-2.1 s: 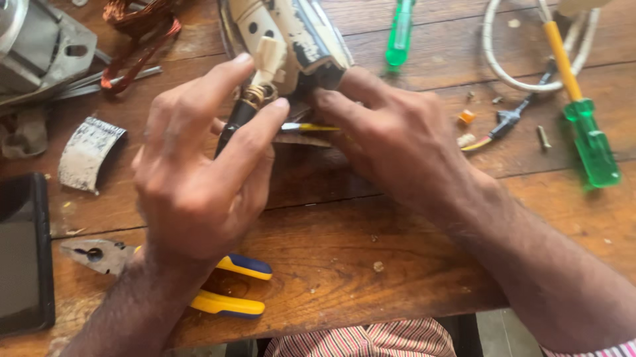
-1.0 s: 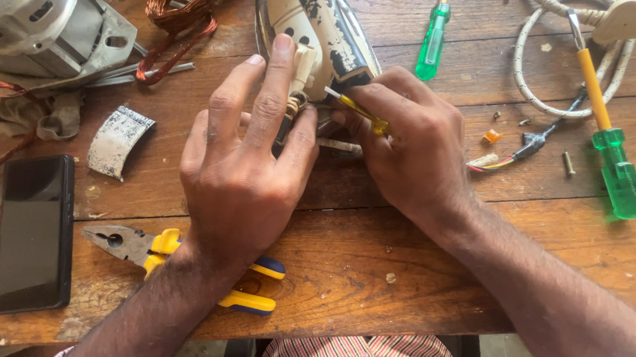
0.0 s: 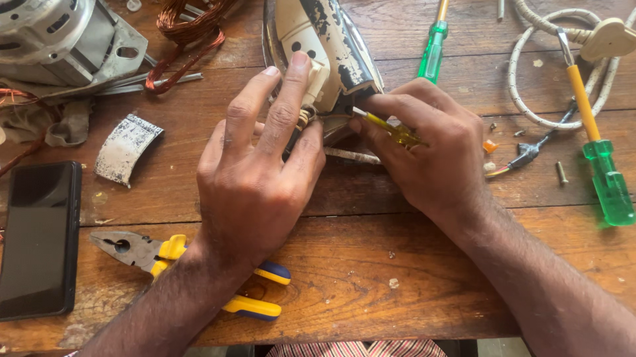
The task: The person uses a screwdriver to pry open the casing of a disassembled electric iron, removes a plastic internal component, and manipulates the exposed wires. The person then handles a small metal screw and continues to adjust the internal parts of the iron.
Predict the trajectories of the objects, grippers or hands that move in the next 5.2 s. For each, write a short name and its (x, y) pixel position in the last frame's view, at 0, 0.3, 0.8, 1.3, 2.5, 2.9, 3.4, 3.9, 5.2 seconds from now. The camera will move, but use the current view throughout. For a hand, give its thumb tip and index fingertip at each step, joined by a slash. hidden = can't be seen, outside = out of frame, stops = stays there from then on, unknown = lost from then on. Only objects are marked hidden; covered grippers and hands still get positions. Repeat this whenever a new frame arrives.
yellow tester screwdriver: (392, 129) (387, 123) (391, 120) (386, 119) (365, 134) (364, 141) (386, 138) (383, 118) (366, 124)
white braided power cord: (352, 156) (350, 155) (354, 156) (351, 155) (363, 158) (362, 157) (359, 156) (351, 154) (366, 158)
left hand: (311, 130)/(307, 127) (311, 132)/(308, 125) (308, 134)/(307, 125) (310, 134)/(306, 126) (310, 133)/(309, 125) (309, 132)/(307, 128) (311, 131)/(309, 126) (313, 137)/(311, 125) (322, 132)/(328, 119)
right hand: (359, 122)/(369, 104) (354, 120)/(365, 99) (357, 121)/(357, 107) (353, 113)/(361, 104) (370, 111)/(367, 109) (355, 113)/(361, 110) (361, 114)/(375, 108) (359, 115)/(361, 110) (377, 117)/(369, 110)

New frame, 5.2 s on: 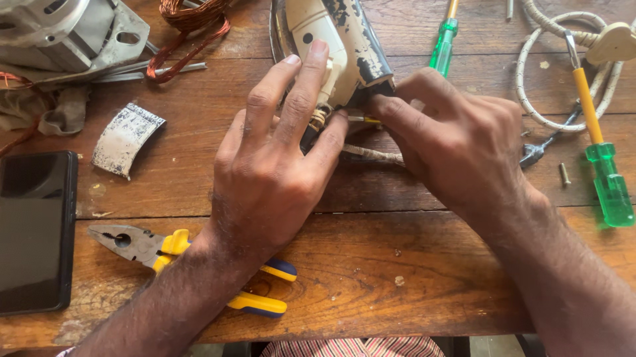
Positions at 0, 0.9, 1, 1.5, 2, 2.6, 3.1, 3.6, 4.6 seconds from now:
yellow tester screwdriver: (372, 121) (405, 127) (405, 123) (414, 117) (412, 121) (420, 117) (431, 104) (422, 121) (431, 117)
cream plastic rear cover: (327, 83) (325, 89) (325, 87) (326, 86) (322, 87) (324, 75) (306, 91) (309, 75) (312, 115)
left hand: (328, 127)/(335, 114) (333, 130)/(337, 118) (330, 129)/(334, 117) (334, 125)/(337, 116) (327, 135)/(332, 121) (326, 110)/(346, 86) (326, 98)/(337, 78) (322, 118)/(340, 86) (332, 161)/(332, 85)
right hand: (383, 114)/(376, 107) (375, 125)/(381, 100) (375, 117)/(381, 100) (368, 112)/(381, 90) (388, 119)/(396, 99) (397, 92)/(401, 79) (405, 81)/(415, 65) (388, 88)/(398, 72) (402, 93)/(411, 75)

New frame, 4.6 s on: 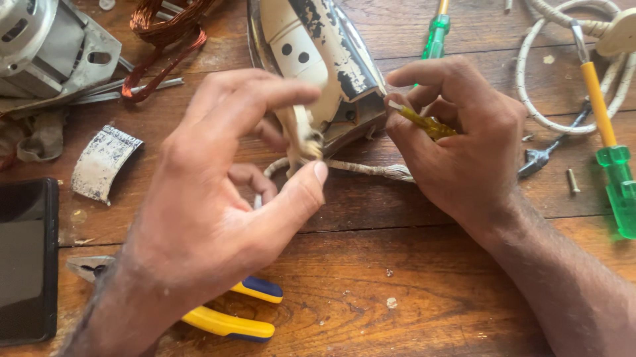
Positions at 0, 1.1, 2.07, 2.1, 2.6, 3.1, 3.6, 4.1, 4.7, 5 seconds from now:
yellow tester screwdriver: (425, 123) (453, 94) (509, 72) (507, 71) (514, 87) (521, 103) (528, 117) (449, 63) (446, 104) (448, 135)
cream plastic rear cover: (296, 127) (404, 160) (443, 132) (439, 132) (360, 157) (299, 159) (370, 153) (381, 160) (361, 164) (361, 164)
small orange plastic piece: hidden hidden hidden hidden (495, 156) (495, 156) (425, 128) (349, 97) (322, 121) (312, 123)
white braided power cord: (363, 169) (354, 217) (355, 227) stops
left hand: (314, 180)/(312, 98) (358, 169)/(363, 127) (364, 126)/(361, 111) (366, 124)/(364, 111) (299, 140)/(295, 107) (233, 124)/(217, 85) (325, 150)/(325, 142) (359, 147)/(349, 110) (314, 144)/(317, 126) (312, 140)/(317, 139)
right hand: (393, 97)/(401, 79) (437, 103)/(400, 121) (487, 102)/(449, 103) (488, 102)/(447, 103) outside outside (484, 153)/(483, 132) (382, 104)/(390, 90) (362, 137)/(368, 92) (383, 152)/(377, 126)

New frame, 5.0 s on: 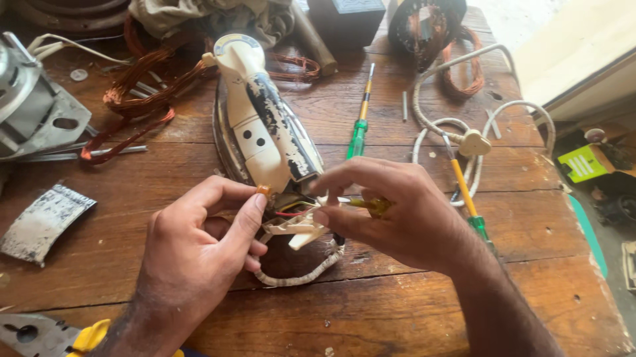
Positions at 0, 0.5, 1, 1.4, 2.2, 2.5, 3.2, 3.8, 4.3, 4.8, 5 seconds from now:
yellow tester screwdriver: (370, 204) (376, 192) (371, 190) (368, 186) (370, 182) (374, 160) (365, 189) (372, 196) stops
small orange plastic piece: (263, 190) (270, 195) (279, 195) (280, 193) (283, 189) (283, 189) (264, 199) stops
left hand: (262, 204)/(266, 203) (275, 203)/(263, 205) (280, 203)/(282, 194) (283, 206)/(282, 191) (285, 194)/(277, 185) (286, 197)/(277, 150) (261, 207)/(265, 163) (261, 212)/(268, 164) stops
right hand: (322, 216)/(317, 194) (332, 203)/(335, 192) (323, 199)/(326, 189) (324, 193)/(329, 189) (327, 193)/(329, 186) (333, 160)/(338, 143) (326, 196)/(315, 167) (327, 201)/(316, 169) (328, 202)/(318, 170) (326, 200)/(315, 165) (325, 198)/(313, 163)

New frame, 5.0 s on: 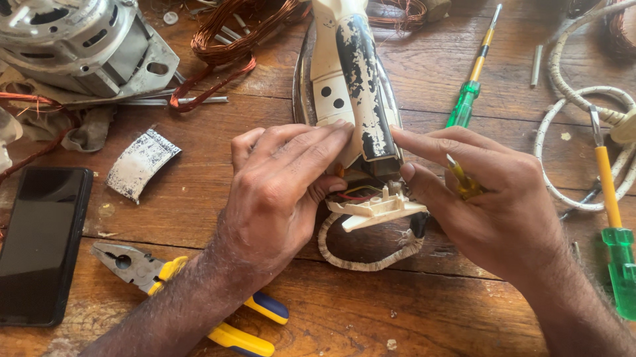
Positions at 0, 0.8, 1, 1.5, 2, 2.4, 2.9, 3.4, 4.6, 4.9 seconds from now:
yellow tester screwdriver: (463, 178) (458, 179) (450, 177) (440, 177) (442, 128) (450, 116) (464, 134) (424, 171) (396, 214) (402, 248)
cream plastic rear cover: (378, 209) (378, 209) (378, 209) (378, 209) (378, 209) (378, 209) (378, 209) (337, 182) (317, 166) (348, 188)
small orange plastic piece: (339, 171) (337, 170) (333, 171) (332, 171) (337, 175) (314, 167) hidden hidden (284, 175) hidden
white braided power cord: (369, 267) (369, 267) (369, 267) (369, 267) (369, 267) (369, 267) (369, 267) (358, 282) (330, 264) (338, 249)
left hand: (330, 181)/(347, 125) (328, 181)/(344, 126) (325, 180)/(337, 128) (324, 186)/(327, 147) (337, 185)/(322, 170) (308, 180)/(308, 167) (363, 228)/(345, 188) (311, 146)/(324, 157) (287, 95)/(297, 83) (404, 222)/(397, 180)
right hand: (407, 176)/(398, 133) (403, 177)/(397, 135) (399, 174)/(388, 138) (394, 173)/(383, 139) (425, 146)/(427, 118) (442, 140)/(444, 89) (462, 166)/(468, 126) (430, 179)/(429, 139) (392, 212)/(393, 187) (397, 202)/(391, 182)

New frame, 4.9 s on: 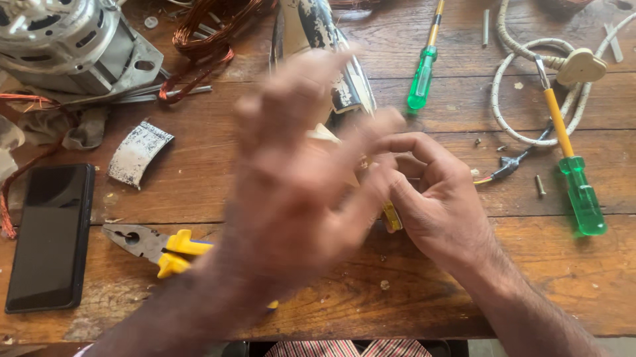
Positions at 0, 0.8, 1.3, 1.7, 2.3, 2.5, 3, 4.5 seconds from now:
yellow tester screwdriver: (388, 206) (376, 182) (376, 183) (371, 182) (375, 179) (378, 175) (378, 182) (377, 182)
white braided power cord: (328, 213) (346, 170) stops
left hand: (380, 170)/(369, 133) (322, 151)/(323, 129) (323, 156)/(328, 133) (320, 152)/(330, 128) (323, 147)/(337, 124) (324, 146)/(336, 124) (322, 148)/(336, 127) (316, 148)/(326, 129)
right hand: (377, 164)/(371, 150) (375, 169)/(366, 155) (370, 170)/(366, 151) (362, 165)/(349, 152) (372, 160)/(370, 142) (379, 151)/(367, 144) (382, 157)/(368, 151) (383, 154)/(362, 138)

